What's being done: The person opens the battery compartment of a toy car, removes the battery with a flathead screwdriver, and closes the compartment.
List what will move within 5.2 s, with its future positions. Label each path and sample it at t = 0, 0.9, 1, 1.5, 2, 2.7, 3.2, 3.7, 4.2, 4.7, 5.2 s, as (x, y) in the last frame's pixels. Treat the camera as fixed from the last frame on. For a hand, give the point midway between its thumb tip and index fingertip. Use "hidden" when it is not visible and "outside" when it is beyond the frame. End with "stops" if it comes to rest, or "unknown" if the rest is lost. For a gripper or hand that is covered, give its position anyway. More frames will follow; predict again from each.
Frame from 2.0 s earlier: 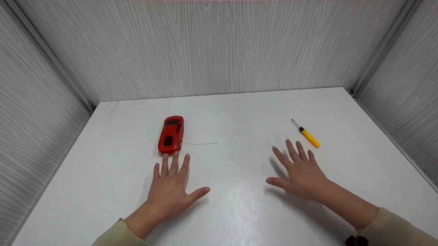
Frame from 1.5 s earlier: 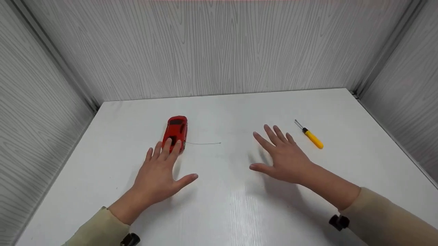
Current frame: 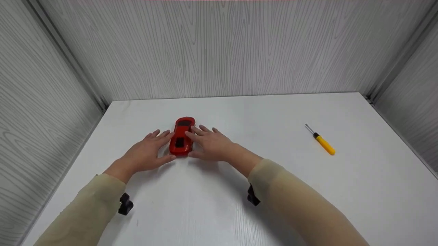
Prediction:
red toy car: (183, 136) (185, 137) (188, 138) (208, 143) (227, 151) (245, 160) (250, 165) stops

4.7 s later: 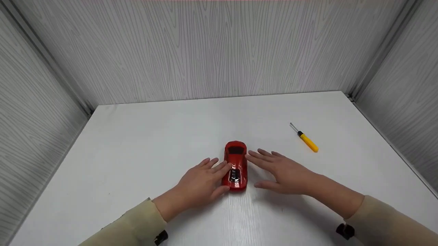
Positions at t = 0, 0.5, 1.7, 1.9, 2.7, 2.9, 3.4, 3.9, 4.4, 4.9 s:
left hand: (227, 173) (229, 181) (222, 185) (220, 184) (213, 173) unknown
right hand: (247, 168) (246, 149) (245, 153) (247, 155) (254, 166) (255, 168) (255, 171) (253, 161) stops

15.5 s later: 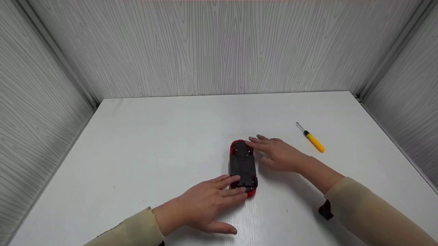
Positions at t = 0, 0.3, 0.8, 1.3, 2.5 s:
right hand: (252, 146) (251, 146) (252, 143) (250, 151) (245, 155)

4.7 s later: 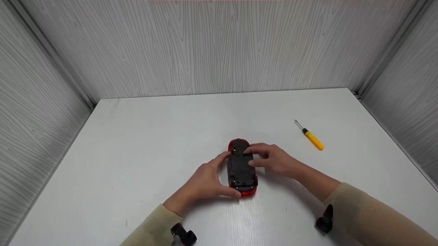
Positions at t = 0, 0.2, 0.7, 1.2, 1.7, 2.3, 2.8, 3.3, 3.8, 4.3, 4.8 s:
black battery cover: (241, 164) (241, 164) (241, 163) (241, 162) (241, 161) (260, 140) (269, 143) (269, 145) stops
right hand: (244, 155) (244, 155) (244, 154) (245, 153) (245, 151) (265, 132) (274, 133) (273, 135) stops

